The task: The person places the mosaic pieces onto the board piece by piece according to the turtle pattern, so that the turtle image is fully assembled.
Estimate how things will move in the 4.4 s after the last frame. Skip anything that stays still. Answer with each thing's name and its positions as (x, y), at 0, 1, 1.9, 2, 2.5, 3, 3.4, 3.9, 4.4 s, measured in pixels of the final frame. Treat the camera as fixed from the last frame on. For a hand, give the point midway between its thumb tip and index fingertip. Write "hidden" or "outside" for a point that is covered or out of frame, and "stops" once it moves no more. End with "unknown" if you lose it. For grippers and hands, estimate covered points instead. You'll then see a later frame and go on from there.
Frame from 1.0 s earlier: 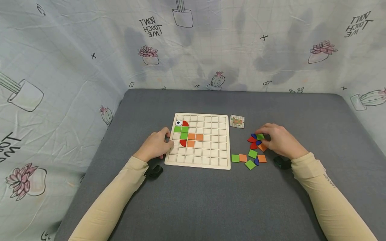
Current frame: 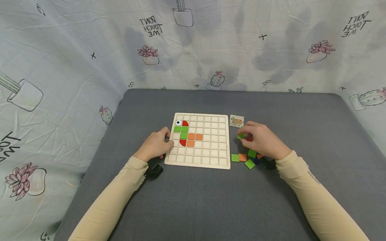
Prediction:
green square tile: (242, 137) (201, 141) stops
right hand: (239, 139) (199, 144) (200, 148) (200, 148) (204, 146) (226, 143) (241, 140) (255, 138) (254, 141)

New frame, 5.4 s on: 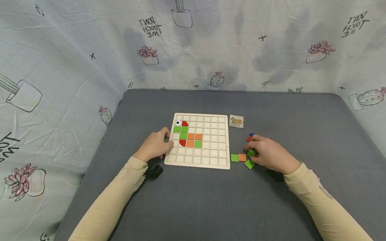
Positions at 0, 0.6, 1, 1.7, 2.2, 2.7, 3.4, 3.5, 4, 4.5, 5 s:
green square tile: (252, 153) (249, 149) (244, 148) (216, 138) (208, 135) (207, 138) stops
right hand: (248, 156) (246, 153) (240, 151) (212, 141) (203, 139) (204, 140) (210, 140) (214, 139) (238, 140) (258, 141) (258, 147)

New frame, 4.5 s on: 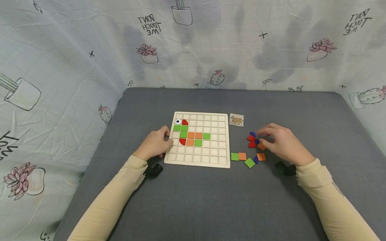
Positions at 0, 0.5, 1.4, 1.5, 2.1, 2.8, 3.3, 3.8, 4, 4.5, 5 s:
orange square tile: (262, 147) (262, 145) (263, 144) (263, 143) (239, 143) (208, 141) stops
right hand: (259, 139) (259, 146) (261, 146) (259, 146) (235, 147) (205, 145) (203, 146) (208, 148) (207, 147) (222, 140) (239, 145)

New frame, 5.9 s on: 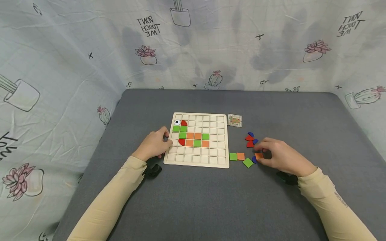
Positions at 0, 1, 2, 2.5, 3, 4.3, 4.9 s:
orange square tile: (259, 156) (258, 152) (221, 136) (214, 134) (213, 136) stops
right hand: (256, 157) (252, 156) (218, 140) (210, 139) (210, 140) (223, 149) (229, 156)

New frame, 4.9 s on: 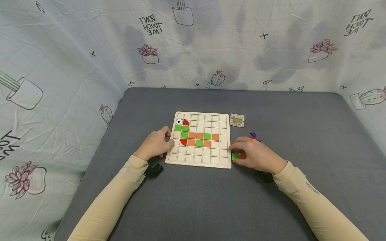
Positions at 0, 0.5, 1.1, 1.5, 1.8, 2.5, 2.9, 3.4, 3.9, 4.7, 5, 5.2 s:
green square tile: (235, 156) (235, 156) (235, 154) (230, 148) (223, 144) (217, 142) stops
right hand: (231, 157) (231, 157) (231, 155) (226, 152) (219, 148) (213, 147) (217, 149) (216, 148) (221, 143) (238, 147) (239, 153) (241, 158)

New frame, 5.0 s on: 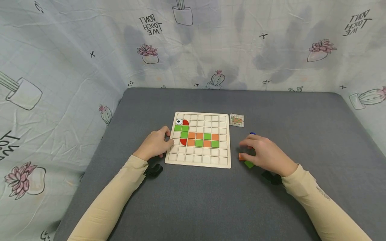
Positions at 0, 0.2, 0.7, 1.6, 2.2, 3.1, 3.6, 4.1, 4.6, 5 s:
green square tile: (249, 164) (249, 164) (250, 161) (229, 143) (210, 129) (201, 126) stops
right hand: (238, 153) (241, 158) (246, 164) (224, 148) (206, 133) (196, 129) (197, 131) (202, 128) (213, 134) (221, 140)

